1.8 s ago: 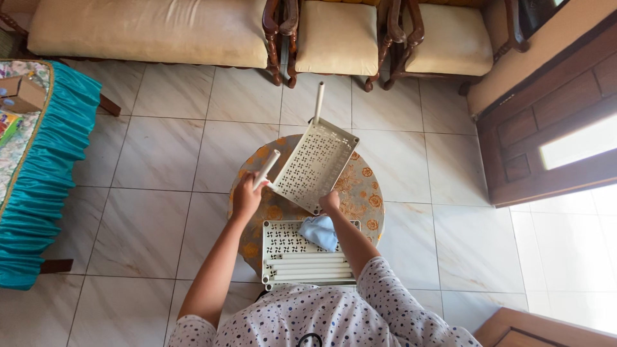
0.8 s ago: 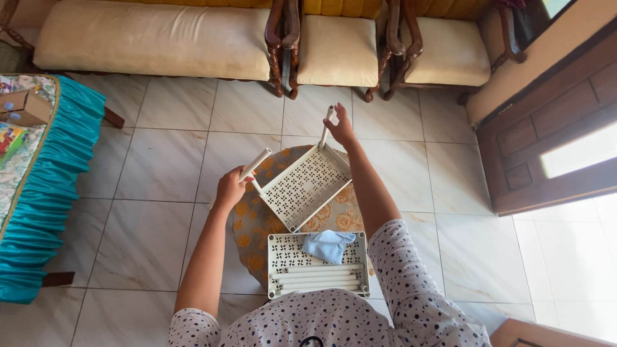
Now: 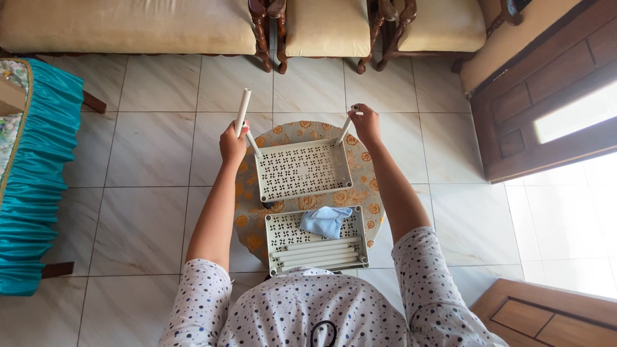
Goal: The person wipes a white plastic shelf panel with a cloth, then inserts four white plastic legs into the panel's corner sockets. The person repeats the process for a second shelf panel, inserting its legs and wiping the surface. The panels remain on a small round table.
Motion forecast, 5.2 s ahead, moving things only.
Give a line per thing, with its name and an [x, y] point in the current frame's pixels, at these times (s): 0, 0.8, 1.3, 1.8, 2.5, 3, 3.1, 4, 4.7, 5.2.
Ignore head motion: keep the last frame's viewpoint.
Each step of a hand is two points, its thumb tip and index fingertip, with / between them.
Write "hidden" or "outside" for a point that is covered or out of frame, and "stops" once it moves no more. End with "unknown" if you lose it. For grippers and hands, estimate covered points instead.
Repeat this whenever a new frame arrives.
white perforated shelf panel with legs: [304, 170] [312, 170] [311, 181] stops
white plastic leg: [240, 120] [255, 113] [292, 145] [292, 160] [277, 196] [270, 200] [270, 200] [266, 202] [265, 197] [267, 197]
left hand: [246, 127]/[246, 124] [261, 120]/[258, 116] [296, 146]/[294, 147] [260, 179]/[262, 184] [260, 185]/[274, 191] [257, 186]/[273, 191] [256, 186]/[273, 192] [264, 189]/[275, 193] [286, 198]/[278, 196] [286, 199]/[278, 200]
right hand: [349, 113]/[353, 108] [362, 114]/[367, 110] [296, 136]/[297, 124] [306, 140]/[314, 135] [282, 180]/[289, 173] [274, 184]/[280, 177] [275, 184]/[280, 177] [267, 188]/[270, 183] [262, 191]/[266, 186] [267, 194]/[268, 188]

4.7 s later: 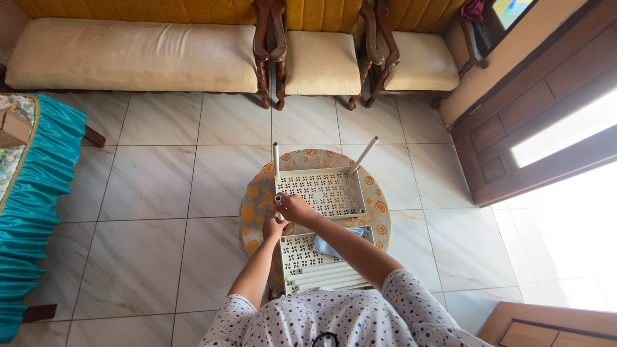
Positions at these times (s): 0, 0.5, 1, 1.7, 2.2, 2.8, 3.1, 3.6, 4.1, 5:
light blue cloth: [330, 244] [330, 244] [330, 244] [330, 244] [330, 244] [330, 244] [330, 244] [341, 252] [338, 224] [364, 178]
left hand: [294, 215]/[285, 214] [293, 217]/[285, 218] [292, 218]/[282, 206] [290, 218]/[285, 212] [290, 221]/[286, 217] [289, 221]/[283, 218] [289, 220]/[275, 205] [312, 252]/[301, 248] [311, 265]/[308, 261] [316, 224]/[311, 231]
right hand: [273, 207]/[276, 202] [278, 209]/[279, 203] [278, 210]/[281, 206] [276, 211]/[279, 207] [277, 211]/[278, 207] [277, 210]/[278, 206] [296, 219]/[300, 207] [339, 253]/[337, 241] [342, 227]/[346, 224] [377, 172]/[373, 164]

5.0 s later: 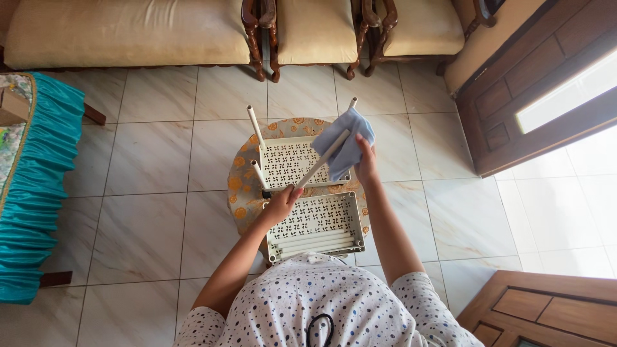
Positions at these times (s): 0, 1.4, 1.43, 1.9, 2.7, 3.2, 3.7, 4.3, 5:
white plastic leg: [319, 163] [324, 137] [325, 136] [328, 129] [299, 142] [332, 144] [342, 132] [319, 130] [302, 157]
light blue cloth: [343, 141] [317, 152] [317, 151] [321, 146] [354, 156] [374, 105] [355, 109] [321, 160] [347, 158]
left hand: [301, 191]/[298, 198] [306, 165]/[306, 185] [306, 165]/[307, 186] [314, 166]/[321, 180] [270, 137]/[273, 136] [305, 171]/[310, 176] [315, 167]/[321, 182] [312, 167]/[311, 148] [276, 153]/[277, 151]
right hand: [361, 136]/[358, 129] [325, 128]/[318, 134] [326, 126]/[320, 132] [327, 121]/[317, 132] [334, 155]/[336, 139] [384, 92]/[382, 92] [367, 94]/[361, 97] [314, 147]/[312, 152] [339, 150]/[344, 143]

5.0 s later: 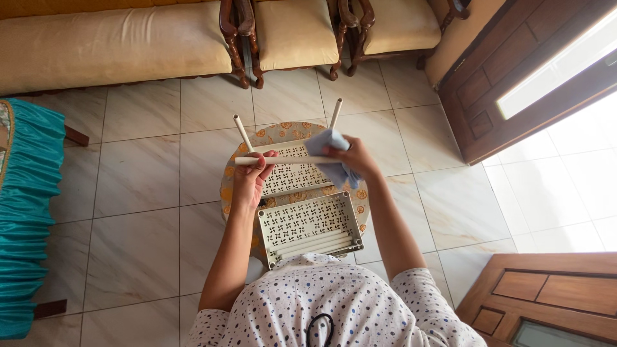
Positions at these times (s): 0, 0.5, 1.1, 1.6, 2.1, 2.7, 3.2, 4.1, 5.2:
white plastic leg: [288, 160] [290, 153] [301, 173] [300, 177] [330, 159] [351, 159] [348, 163] [342, 160] [350, 168]
light blue cloth: [333, 157] [309, 202] [310, 227] stops
left hand: [262, 159]/[263, 156] [258, 154]/[258, 153] [274, 154]/[278, 155] [294, 151]/[295, 153] [264, 157]/[259, 157] [253, 169]/[248, 167] [254, 169]/[250, 171] stops
right hand: [324, 151]/[329, 144] [307, 189]/[308, 189] [306, 219]/[314, 211] [308, 166]/[304, 165] [329, 149]/[329, 149] [353, 150]/[362, 147] [349, 159]/[352, 153] [343, 159]/[341, 154] [352, 166]/[350, 160]

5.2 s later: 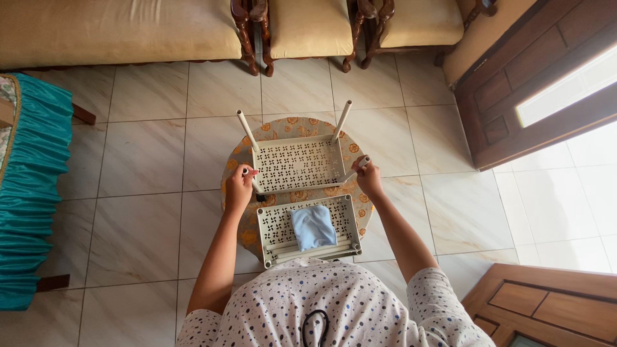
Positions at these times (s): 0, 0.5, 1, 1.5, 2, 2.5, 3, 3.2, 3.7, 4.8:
light blue cloth: [313, 227] [313, 227] [313, 227] [313, 227] [313, 227] [304, 225] [328, 204] [337, 199] [336, 197] [293, 194]
white perforated shelf panel: [308, 230] [308, 230] [308, 230] [308, 230] [308, 230] [305, 227] [303, 228] [301, 227] [303, 220] [302, 209]
left hand: [256, 170]/[251, 172] [255, 168]/[250, 170] [256, 168]/[250, 170] [254, 168]/[249, 170] [255, 188]/[237, 182] [266, 218]/[261, 228] [263, 213]/[262, 223] [261, 212]/[259, 223] [258, 208]/[258, 219] [253, 202]/[256, 207]
right hand: [356, 169]/[354, 163] [356, 167]/[354, 163] [356, 170]/[352, 166] [352, 166]/[351, 162] [327, 197]/[333, 192] [314, 222]/[316, 205] [331, 196]/[339, 191] [340, 191]/[344, 190] [339, 192]/[344, 189] [293, 189]/[286, 172]

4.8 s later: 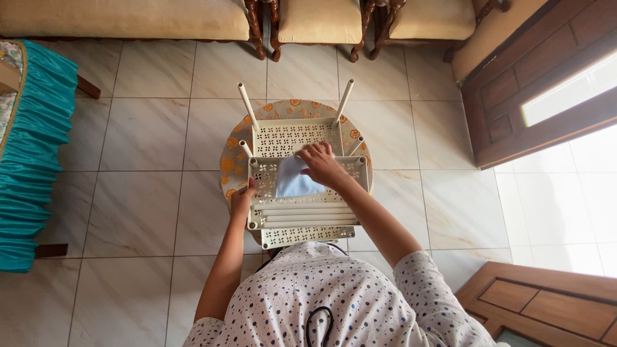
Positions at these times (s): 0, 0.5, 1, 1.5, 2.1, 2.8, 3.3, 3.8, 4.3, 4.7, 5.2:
white perforated shelf panel: [308, 192] [305, 184] [308, 187] [305, 191] [303, 193] [299, 196] [272, 203] [248, 205] [259, 215] [264, 211] [276, 209]
bunch of white plastic legs: [305, 212] [305, 212] [295, 210] [298, 212] [295, 215] [302, 203] [340, 136] [330, 163] [332, 189] [338, 204] [345, 215]
left hand: [257, 183]/[259, 189] [252, 174]/[258, 185] [253, 174]/[256, 179] [250, 178]/[254, 186] [249, 183]/[254, 182] [248, 178]/[252, 183] [216, 193]/[220, 189] [183, 192]/[194, 201] [207, 201]/[211, 205] [211, 199]/[218, 204] [222, 196]/[227, 201]
right hand: [298, 173]/[293, 154] [292, 212]/[298, 193] [298, 222]/[302, 204] [302, 233]/[304, 215] [297, 236]/[298, 221] [309, 217]/[303, 211] [331, 147]/[334, 145] [322, 171]/[326, 168] [321, 196]/[322, 184] [307, 214]/[306, 209] [339, 181]/[342, 179]

